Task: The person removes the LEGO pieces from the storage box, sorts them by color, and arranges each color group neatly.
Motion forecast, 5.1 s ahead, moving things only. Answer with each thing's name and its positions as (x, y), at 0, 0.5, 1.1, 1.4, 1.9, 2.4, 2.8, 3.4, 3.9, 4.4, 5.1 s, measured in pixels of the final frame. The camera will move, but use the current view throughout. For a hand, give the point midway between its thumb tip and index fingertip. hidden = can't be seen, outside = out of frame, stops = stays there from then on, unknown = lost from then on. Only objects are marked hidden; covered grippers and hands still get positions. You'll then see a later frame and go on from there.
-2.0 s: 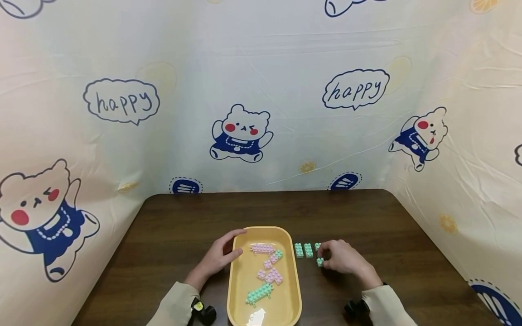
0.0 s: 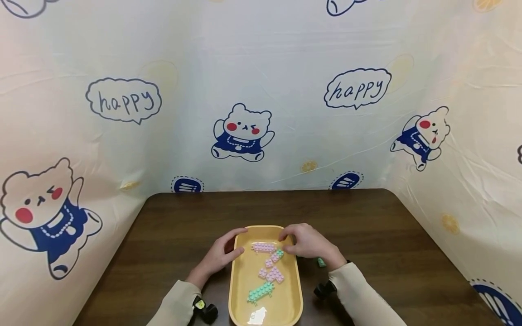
small square green brick: (280, 253) (280, 253) (280, 252) (279, 253) (278, 254) (278, 254) (279, 254) (281, 249) (282, 241) (295, 236) (321, 242)
right hand: (274, 245) (270, 252) (270, 255) (270, 256) (270, 257) (271, 257) (272, 255) (272, 250) (273, 242) (286, 238) (314, 244)

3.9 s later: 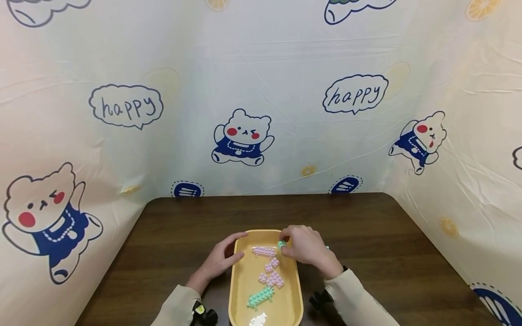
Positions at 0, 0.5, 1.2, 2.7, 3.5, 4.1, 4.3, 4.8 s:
small square green brick: (282, 244) (295, 240) (321, 245) (331, 259) stops
right hand: (273, 246) (286, 242) (314, 247) (323, 261) (325, 262) (322, 255) (313, 247) (284, 242)

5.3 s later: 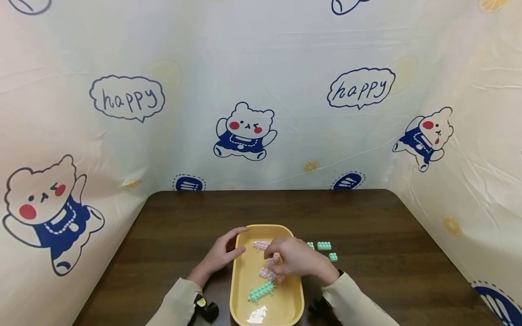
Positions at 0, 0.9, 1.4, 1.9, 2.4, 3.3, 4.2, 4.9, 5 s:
long green brick with axles: (262, 291) (259, 292) (259, 292) (259, 286) (270, 261) (302, 224) (311, 226) (313, 234) (313, 234)
right hand: (261, 264) (249, 296) (248, 296) (248, 290) (257, 263) (290, 225) (301, 227) (303, 234) (303, 235)

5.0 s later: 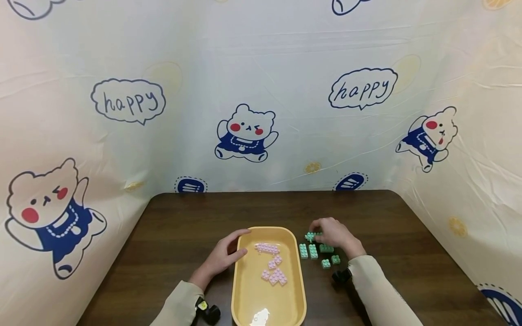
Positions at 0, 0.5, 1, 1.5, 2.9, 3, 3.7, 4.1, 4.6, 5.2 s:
long pink brick with axles: (267, 248) (267, 248) (267, 248) (267, 248) (263, 248) (263, 249) (262, 249) (263, 246) (276, 244) (296, 250)
right hand: (305, 237) (306, 237) (303, 233) (277, 235) (259, 251) (259, 251) (255, 250) (259, 247) (270, 245) (290, 251)

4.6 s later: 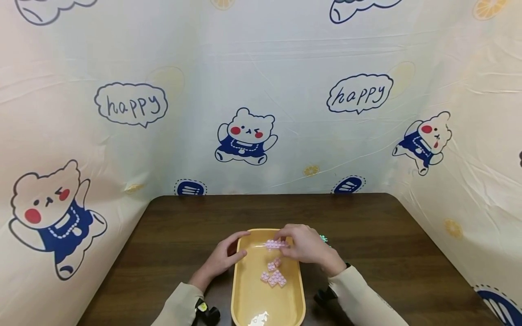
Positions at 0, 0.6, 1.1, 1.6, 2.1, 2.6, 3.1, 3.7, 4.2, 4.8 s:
long pink brick with axles: (276, 244) (296, 251) (305, 257) (311, 260) (312, 267) (311, 272) stops
right hand: (270, 246) (289, 252) (300, 259) (307, 260) (306, 268) (304, 273) (303, 274) (303, 274) (302, 271) (286, 252)

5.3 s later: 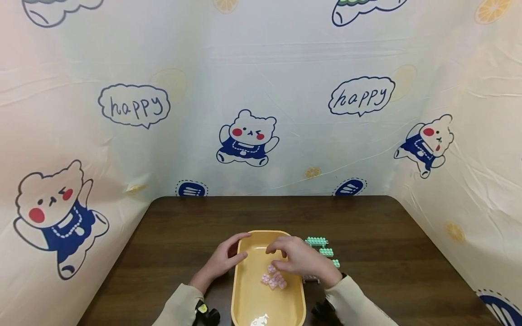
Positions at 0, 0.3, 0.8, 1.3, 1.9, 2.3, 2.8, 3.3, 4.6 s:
small square pink brick: (266, 279) (266, 279) (266, 279) (266, 279) (266, 276) (265, 276) (262, 273) (268, 264) (301, 257)
right hand: (262, 259) (258, 261) (259, 264) (255, 277) (257, 278) (255, 279) (252, 275) (259, 267) (292, 257)

